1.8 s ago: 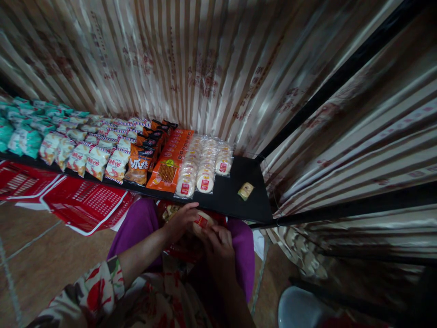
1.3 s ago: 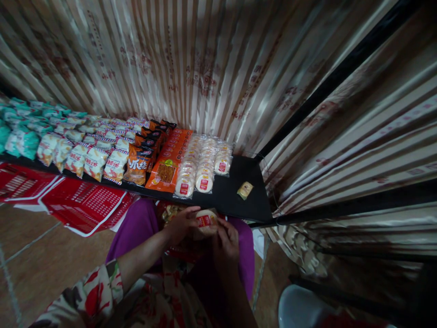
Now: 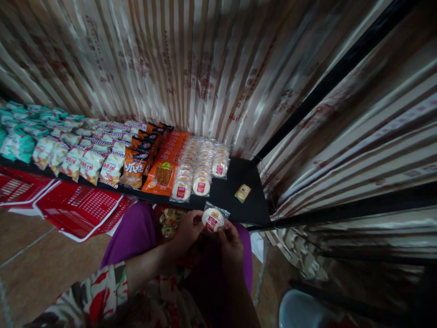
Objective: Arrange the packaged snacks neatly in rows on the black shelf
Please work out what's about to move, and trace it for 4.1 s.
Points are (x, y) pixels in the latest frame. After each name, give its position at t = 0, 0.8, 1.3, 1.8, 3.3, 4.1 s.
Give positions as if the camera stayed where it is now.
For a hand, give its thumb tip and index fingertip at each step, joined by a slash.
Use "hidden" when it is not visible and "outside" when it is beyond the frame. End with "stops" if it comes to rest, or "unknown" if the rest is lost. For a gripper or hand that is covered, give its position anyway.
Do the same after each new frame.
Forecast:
round rice cracker pack with red label: (213, 220) (223, 204) (225, 194) (226, 185) (222, 174) (221, 173)
left hand: (202, 225)/(206, 217) (214, 210)/(220, 205) unknown
right hand: (220, 227)/(222, 220) (229, 208)/(230, 204) (230, 195)/(232, 194) (233, 186)/(233, 184) (230, 175)/(229, 174) (226, 176)/(227, 173)

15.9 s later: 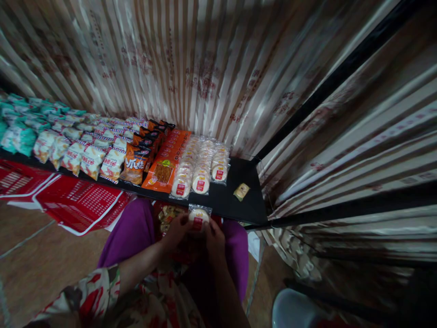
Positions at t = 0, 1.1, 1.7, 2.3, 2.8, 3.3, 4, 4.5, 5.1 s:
round rice cracker pack with red label: (199, 220) (222, 202) (222, 194) (226, 185) (224, 181) (223, 178) stops
right hand: (206, 222)/(203, 216) (227, 206)/(227, 200) (229, 198)/(229, 194) (231, 188)/(230, 186) (230, 185)/(229, 184) (229, 183)/(228, 181) (228, 180)/(226, 179) stops

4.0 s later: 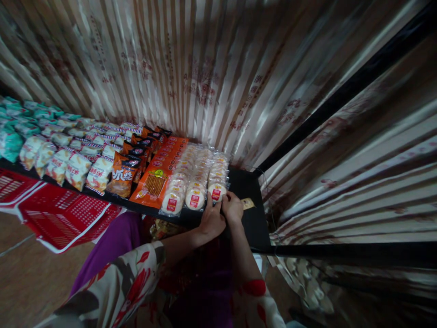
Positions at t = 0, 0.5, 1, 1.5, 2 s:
left hand: (220, 218)/(225, 201) (222, 216)/(227, 204) (221, 217)/(226, 202) (221, 218)/(224, 205) (216, 234)/(220, 226)
right hand: (225, 195)/(224, 193) (224, 195)/(223, 192) (222, 195)/(222, 192) (223, 196)/(224, 192) (224, 214)/(222, 206)

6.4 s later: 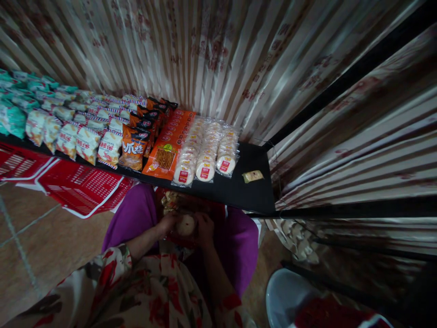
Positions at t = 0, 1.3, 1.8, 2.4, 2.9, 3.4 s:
round rice cracker pack with red label: (186, 225) (185, 222) (188, 217) (194, 215) (191, 237) (189, 240)
right hand: (197, 214)/(195, 215) (197, 216)/(191, 218) (199, 216)/(193, 216) (201, 218)/(199, 213) (196, 229)/(192, 228) (191, 229)/(189, 217)

